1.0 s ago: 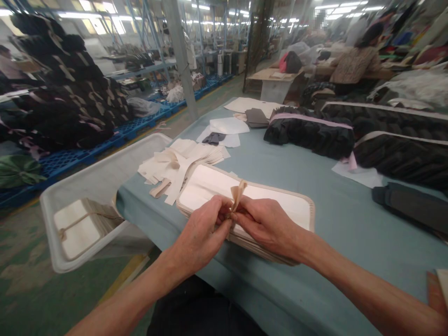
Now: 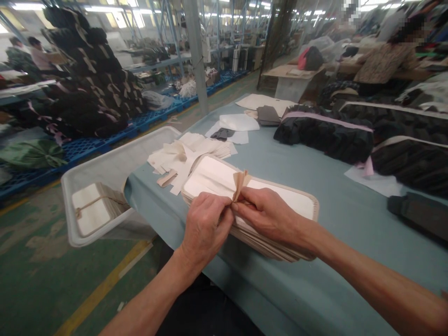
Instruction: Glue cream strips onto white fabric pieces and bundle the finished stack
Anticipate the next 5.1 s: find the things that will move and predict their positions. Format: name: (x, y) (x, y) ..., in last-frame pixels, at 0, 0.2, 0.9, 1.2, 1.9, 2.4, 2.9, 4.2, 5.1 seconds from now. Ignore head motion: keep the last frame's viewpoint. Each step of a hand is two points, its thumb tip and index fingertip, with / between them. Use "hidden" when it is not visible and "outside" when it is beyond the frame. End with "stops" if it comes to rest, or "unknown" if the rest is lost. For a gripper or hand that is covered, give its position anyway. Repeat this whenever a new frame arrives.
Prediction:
left hand: (226, 206)/(232, 208) (226, 206)/(230, 208) (226, 204)/(233, 213) (227, 206)/(233, 213) (227, 203)/(230, 208) (226, 207)/(224, 211) stops
right hand: (235, 205)/(242, 213) (232, 207)/(246, 211) (237, 210)/(245, 212) (238, 212)/(240, 212) (234, 202)/(246, 210) (243, 209)/(242, 209) (239, 207)/(238, 210) (239, 208)/(238, 213) (223, 204)/(242, 212)

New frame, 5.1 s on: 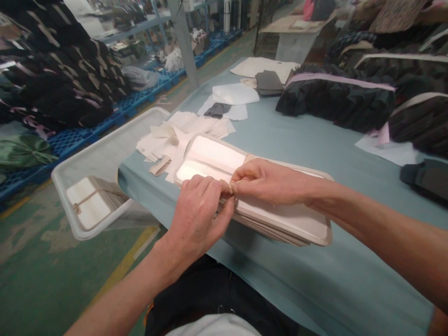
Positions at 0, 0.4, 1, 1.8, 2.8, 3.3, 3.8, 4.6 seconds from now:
tied stack of white cream-edged fabric panels: (250, 189) (251, 191) (251, 189) (249, 185) (245, 188) (247, 187) (245, 187) (239, 184)
left hand: (227, 197)/(227, 200) (225, 193)/(227, 197) (224, 197)/(224, 206) (225, 207)/(225, 214) (230, 205)/(228, 209) (228, 203)/(235, 201) (230, 204)/(235, 200) (229, 192)/(232, 200)
right hand: (221, 192)/(243, 199) (223, 191)/(237, 198) (245, 191)/(247, 198) (247, 188)/(239, 184) (245, 177)/(233, 176) (244, 178)/(234, 175) (244, 175)/(234, 171) (241, 195)/(248, 203)

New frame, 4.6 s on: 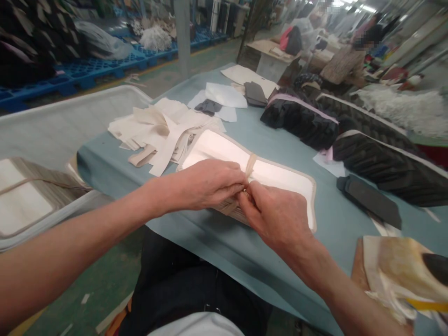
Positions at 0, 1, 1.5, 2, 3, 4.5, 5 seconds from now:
tied stack of white cream-edged fabric panels: (246, 181) (249, 184) (248, 186) (245, 190) (243, 184) (249, 190) (241, 188)
left hand: (243, 188)/(241, 196) (243, 181)/(234, 181) (244, 172)/(231, 178) (191, 147)/(198, 139) (194, 157)/(201, 136) (176, 157)/(194, 160) (184, 153)/(193, 158)
right hand: (244, 193)/(249, 200) (245, 193)/(248, 210) (254, 199)/(257, 205) (298, 187)/(285, 186) (296, 189)/(285, 184) unknown

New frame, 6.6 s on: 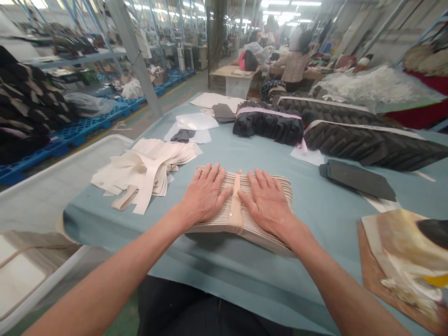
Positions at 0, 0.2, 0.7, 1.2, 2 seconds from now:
left hand: (230, 189)/(224, 172) (231, 189)/(224, 171) (220, 198)/(213, 173) (228, 196)/(219, 175) (191, 190)/(194, 183)
right hand: (240, 192)/(249, 175) (240, 192)/(249, 175) (250, 192)/(259, 167) (240, 195)/(250, 176) (243, 194)/(253, 178)

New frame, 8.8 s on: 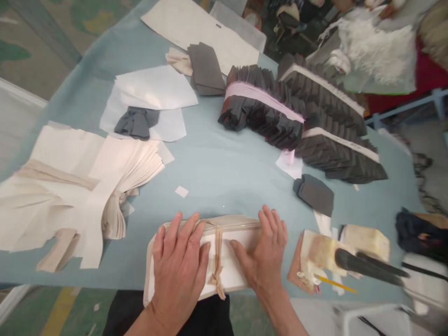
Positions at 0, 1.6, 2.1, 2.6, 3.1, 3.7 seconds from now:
tied stack of white cream-edged fabric panels: (216, 258) (228, 223) (227, 231) (224, 238) (224, 236) (223, 242)
right hand: (233, 238)/(257, 212) (245, 224)/(245, 220) (253, 220)/(254, 214) (247, 225)/(242, 213) (241, 223)/(236, 205) (220, 210)/(227, 182)

